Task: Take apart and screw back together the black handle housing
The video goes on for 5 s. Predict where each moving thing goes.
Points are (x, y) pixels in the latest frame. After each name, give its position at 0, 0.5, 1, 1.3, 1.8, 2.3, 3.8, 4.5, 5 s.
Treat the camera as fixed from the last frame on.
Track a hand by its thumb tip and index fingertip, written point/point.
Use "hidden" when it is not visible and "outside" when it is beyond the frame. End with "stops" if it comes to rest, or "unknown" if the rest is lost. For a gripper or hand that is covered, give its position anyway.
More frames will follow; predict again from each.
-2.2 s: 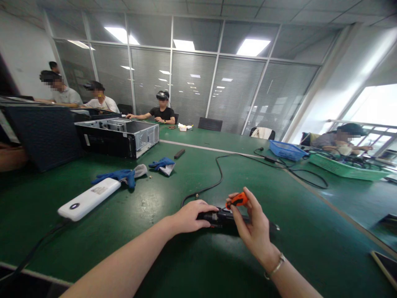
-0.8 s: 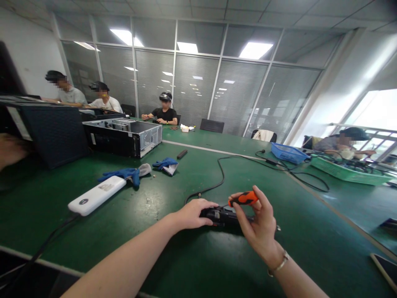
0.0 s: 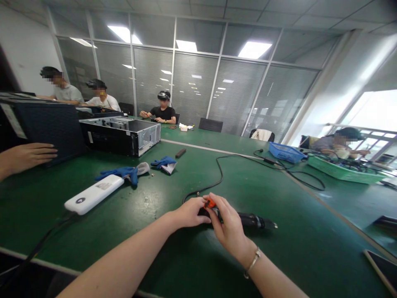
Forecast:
orange and black screwdriver: (210, 204) (209, 208) (210, 210) (208, 210) (210, 210) (206, 209) (208, 218) (216, 249) (216, 249)
black handle housing cover: (243, 219) (244, 219) (244, 219) (244, 218) (246, 220) (245, 219) (229, 224) (227, 215) (241, 204)
corded electric screwdriver body: (254, 222) (255, 222) (256, 223) (255, 221) (256, 223) (256, 222) (257, 224) (233, 216) (251, 206)
left hand: (210, 221)/(212, 216) (210, 221)/(215, 214) (209, 221)/(215, 214) (208, 220)/(215, 214) (209, 221)/(216, 213) (209, 220)/(215, 213) (211, 224)/(218, 209) (211, 225)/(219, 206) (207, 211)/(212, 196)
right hand: (212, 211)/(208, 195) (210, 213)/(206, 199) (210, 213)/(205, 200) (209, 213)/(205, 199) (211, 214)/(208, 200) (212, 216)/(206, 203) (214, 229)/(215, 203) (240, 225)/(234, 213) (259, 215)/(254, 204)

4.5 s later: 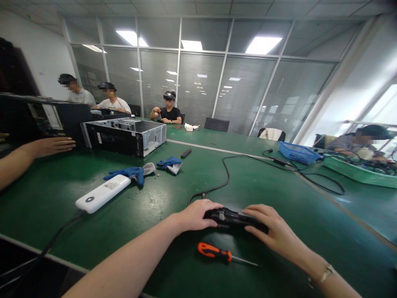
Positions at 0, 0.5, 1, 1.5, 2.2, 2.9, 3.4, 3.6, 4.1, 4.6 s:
black handle housing cover: (234, 219) (249, 207) (337, 215) (342, 206) (280, 203) (232, 223) (231, 223) (232, 224) (231, 225) (236, 215)
corded electric screwdriver body: (242, 222) (261, 211) (343, 219) (345, 221) (345, 221) (345, 221) (337, 220) (299, 207) (239, 209) (242, 208)
left hand: (217, 228)/(226, 208) (213, 213)/(218, 197) (213, 214)/(218, 207) (213, 214)/(217, 209) (213, 214)/(218, 206) (216, 232)/(220, 216) (216, 232)/(220, 215) (215, 233)/(219, 215) (217, 234)/(220, 218) (216, 217)/(224, 205)
right hand: (249, 230)/(242, 216) (269, 219)/(263, 207) (342, 223)/(348, 232) (352, 219)/(354, 228) (291, 214)/(291, 211) (270, 212)/(269, 199) (338, 226)/(344, 234) (306, 217)/(309, 214) (252, 219)/(244, 206) (252, 223)/(247, 205)

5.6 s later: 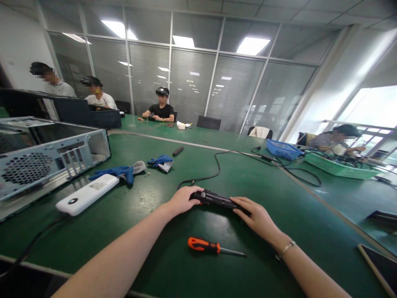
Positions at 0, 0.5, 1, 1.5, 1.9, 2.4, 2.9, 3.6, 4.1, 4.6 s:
orange and black screwdriver: (212, 247) (212, 247) (232, 194) (230, 193) (221, 197) (221, 197) (222, 201) (228, 204) stops
black handle housing cover: (218, 199) (219, 205) (216, 202) (215, 204) (212, 205) (212, 204) (211, 204) (214, 208) stops
corded electric screwdriver body: (225, 204) (225, 210) (222, 207) (236, 208) (254, 210) (254, 211) (254, 210) (259, 214) stops
left hand: (199, 203)/(205, 191) (200, 214)/(204, 199) (201, 212)/(206, 197) (204, 210)/(208, 197) (205, 210)/(208, 197) (205, 210)/(208, 197) (204, 210)/(207, 197) (205, 215)/(210, 202) stops
right hand: (237, 210)/(230, 199) (229, 219)/(226, 206) (229, 203)/(235, 184) (226, 200)/(234, 182) (222, 203)/(221, 188) (222, 206)/(221, 187) (223, 207)/(223, 192) (227, 208)/(234, 192) (229, 210)/(236, 192) (230, 211)/(241, 191)

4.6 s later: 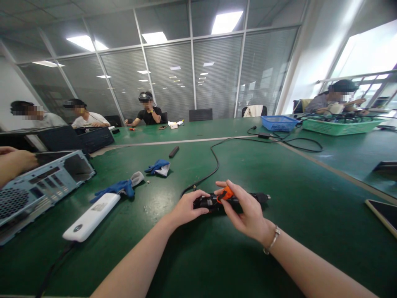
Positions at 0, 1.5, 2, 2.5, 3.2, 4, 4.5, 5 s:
orange and black screwdriver: (225, 194) (227, 190) (220, 185) (214, 178) (215, 181) (219, 184) (205, 198) (201, 198)
black handle housing cover: (216, 203) (219, 202) (218, 203) (214, 201) (215, 200) (215, 202) (240, 198) (234, 198)
corded electric screwdriver body: (257, 199) (262, 200) (259, 199) (252, 198) (253, 198) (256, 198) (251, 200) (246, 200)
left hand: (208, 212)/(210, 198) (208, 212)/(213, 197) (208, 212)/(213, 197) (207, 211)/(211, 194) (207, 212)/(209, 194) (206, 212)/(208, 194) (205, 210)/(206, 208) (204, 208)/(207, 204)
right hand: (226, 203)/(228, 184) (230, 197)/(232, 182) (221, 190)/(216, 174) (215, 185)/(211, 167) (217, 189)/(212, 172) (219, 191)/(218, 174) (208, 204)/(200, 191) (205, 206)/(193, 192)

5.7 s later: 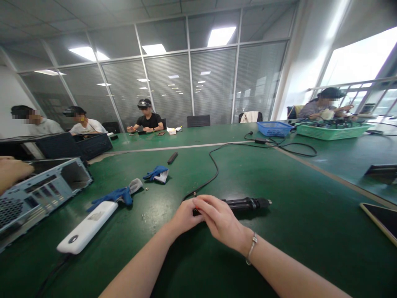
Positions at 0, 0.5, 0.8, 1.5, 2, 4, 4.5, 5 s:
orange and black screwdriver: (199, 208) (198, 211) (198, 210) (202, 208) (198, 222) (213, 246) stops
black handle housing cover: (233, 204) (232, 204) (233, 205) (234, 204) hidden (322, 177) (320, 175) (325, 176)
corded electric screwdriver body: (244, 205) (244, 205) (244, 205) (244, 205) hidden (330, 179) (329, 183) (329, 183)
right hand: (205, 213)/(191, 202) (202, 214)/(191, 203) (202, 214)/(192, 199) (202, 212)/(193, 196) (204, 226)/(194, 211) (327, 185)/(343, 190) (329, 180)/(340, 183) (336, 180)/(348, 184)

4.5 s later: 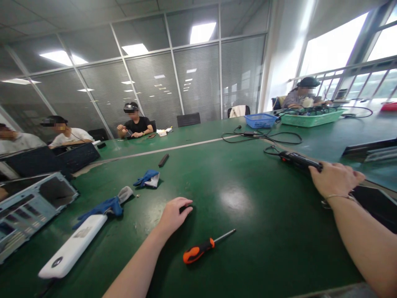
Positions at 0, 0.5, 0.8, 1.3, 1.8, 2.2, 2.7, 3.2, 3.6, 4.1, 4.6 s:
black handle housing cover: (304, 161) (308, 163) (304, 163) (316, 151) (271, 168) (215, 196) (212, 211) (210, 211) (211, 212) (210, 209) (210, 202)
corded electric screwdriver body: (306, 166) (306, 166) (306, 166) (306, 166) (306, 166) (306, 166) (306, 166) (303, 169) (258, 173) (203, 205) (204, 208)
left hand: (191, 208)/(194, 204) (192, 210)/(195, 206) (192, 211)/(195, 207) (192, 211)/(195, 206) (192, 211)/(195, 207) (196, 214)/(194, 191) (199, 223)/(198, 208) (199, 224)/(197, 209) (199, 224)/(198, 209) (195, 218)/(196, 202) (197, 215)/(195, 199)
right hand: (312, 166)/(321, 167) (318, 165)/(328, 167) (314, 172)/(323, 173) (320, 161)/(333, 164) (280, 175)/(285, 174) (233, 199)/(228, 192) (272, 173)/(278, 163) (311, 172)/(311, 173) (270, 177)/(267, 170) (224, 196)/(217, 194) (225, 205)/(218, 194)

